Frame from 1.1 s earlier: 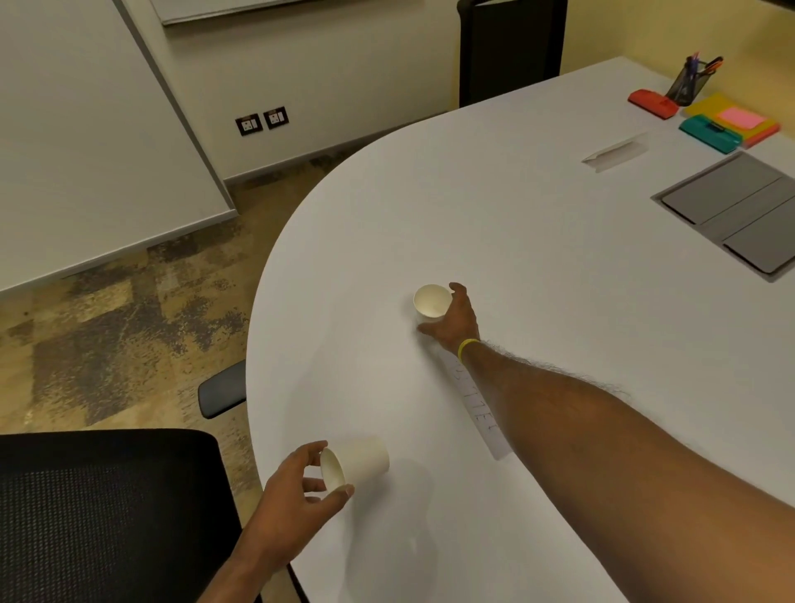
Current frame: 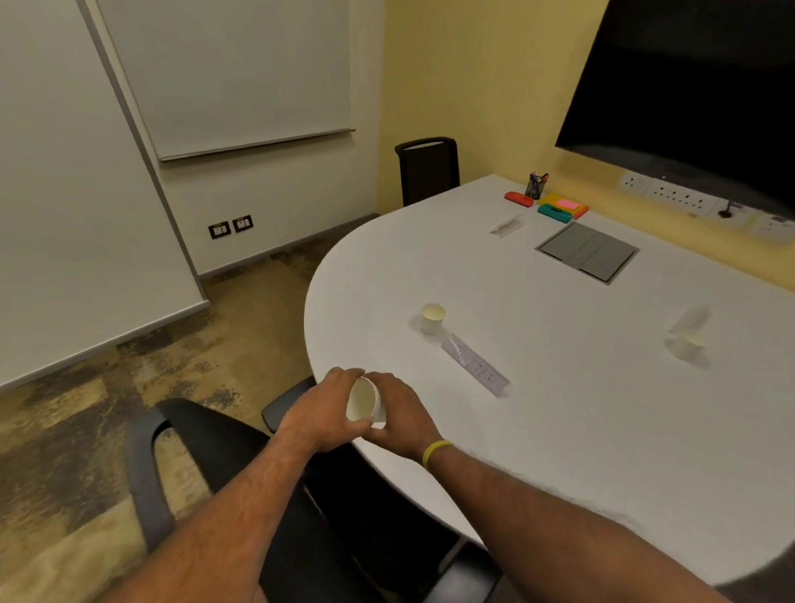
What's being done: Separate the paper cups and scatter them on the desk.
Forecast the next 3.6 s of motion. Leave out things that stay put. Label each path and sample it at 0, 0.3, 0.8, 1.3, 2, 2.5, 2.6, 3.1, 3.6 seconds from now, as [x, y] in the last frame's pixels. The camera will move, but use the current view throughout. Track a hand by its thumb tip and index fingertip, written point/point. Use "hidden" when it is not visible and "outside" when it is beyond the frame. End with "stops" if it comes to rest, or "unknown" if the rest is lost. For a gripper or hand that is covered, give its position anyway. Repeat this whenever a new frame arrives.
white paper cup: [366, 403] [325, 402] [328, 360] [315, 322] [317, 271] [381, 260] [392, 255] [423, 231] [467, 217]
left hand: [369, 419]/[358, 366] [288, 416]/[278, 356] [199, 334]/[202, 289] [210, 279]/[229, 252] [257, 222]/[282, 202] [336, 206]/[360, 199] [357, 203]/[378, 194] [411, 187]/[431, 185] [445, 194]/[464, 195]
right hand: [349, 426]/[358, 382] [302, 423]/[328, 384] [302, 369]/[335, 348] [293, 327]/[327, 317] [302, 271]/[329, 268] [367, 258]/[388, 260] [380, 251]/[400, 255] [413, 228]/[430, 232] [459, 215]/[474, 217]

